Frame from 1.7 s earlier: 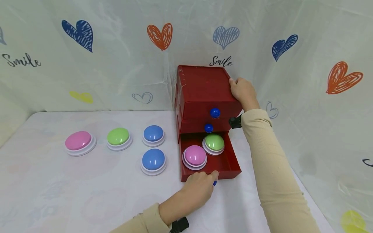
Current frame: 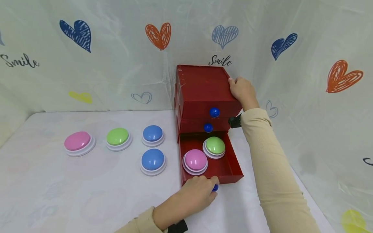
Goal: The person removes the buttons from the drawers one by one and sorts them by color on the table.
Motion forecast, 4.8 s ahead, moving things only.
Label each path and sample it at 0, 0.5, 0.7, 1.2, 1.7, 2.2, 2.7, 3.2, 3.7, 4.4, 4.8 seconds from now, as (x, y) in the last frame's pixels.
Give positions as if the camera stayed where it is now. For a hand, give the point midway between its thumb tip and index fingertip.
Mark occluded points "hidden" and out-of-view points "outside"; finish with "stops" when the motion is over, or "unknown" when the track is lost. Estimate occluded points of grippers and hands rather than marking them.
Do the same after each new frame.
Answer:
left hand: (217, 193) (212, 169) (206, 163) (199, 163) (197, 164) (198, 166) (198, 167) (200, 166) (200, 166) (202, 165) (199, 164)

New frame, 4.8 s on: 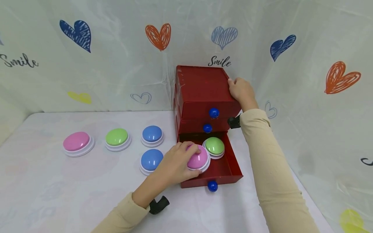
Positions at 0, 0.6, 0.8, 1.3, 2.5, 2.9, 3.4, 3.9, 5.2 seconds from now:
pink button with white base: (198, 158) (181, 159) (169, 158) (141, 157) (85, 160) (78, 163) (74, 166) (72, 168) (70, 168)
left hand: (198, 164) (182, 164) (170, 163) (139, 161) (85, 161) (78, 164) (72, 167) (70, 166) (68, 161)

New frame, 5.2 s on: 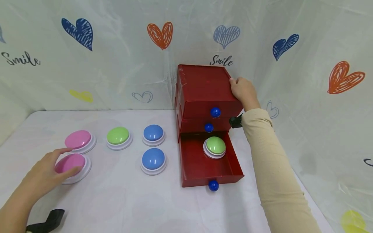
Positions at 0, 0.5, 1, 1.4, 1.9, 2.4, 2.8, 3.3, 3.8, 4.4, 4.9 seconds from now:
left hand: (69, 159) (83, 153) (105, 154) (127, 154) (148, 151) (165, 149) (178, 149) (195, 148) (208, 150) (213, 153) (212, 155)

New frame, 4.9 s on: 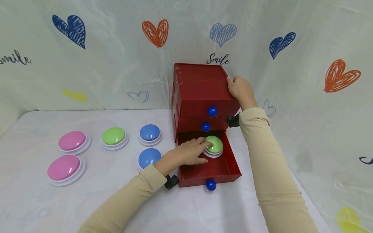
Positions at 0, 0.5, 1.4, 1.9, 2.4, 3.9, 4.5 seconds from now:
green button with white base: (213, 146) (213, 146) (214, 147) (215, 148) (215, 149) (215, 154) (202, 164)
left hand: (209, 154) (210, 156) (214, 150) (216, 149) (217, 150) (217, 157) (204, 168)

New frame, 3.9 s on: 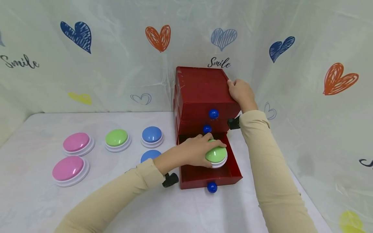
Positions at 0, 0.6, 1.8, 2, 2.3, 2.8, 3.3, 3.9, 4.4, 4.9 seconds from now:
green button with white base: (216, 155) (203, 165) (177, 159) (167, 157) (150, 156) (128, 155) (115, 158) (114, 163) stops
left hand: (218, 159) (206, 169) (179, 162) (170, 160) (152, 157) (130, 156) (118, 157) (115, 164) stops

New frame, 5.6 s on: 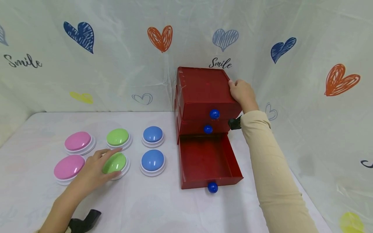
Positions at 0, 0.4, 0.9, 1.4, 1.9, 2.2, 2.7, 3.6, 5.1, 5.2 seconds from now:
red drawer with blue knob: (209, 163) (209, 163) (209, 163) (209, 163) (209, 163) (209, 163) (209, 164) (210, 162) (206, 150) (206, 148)
left hand: (117, 163) (138, 164) (172, 182) (195, 197) (210, 203) (214, 200) (214, 198) (215, 191) (211, 166) (209, 164)

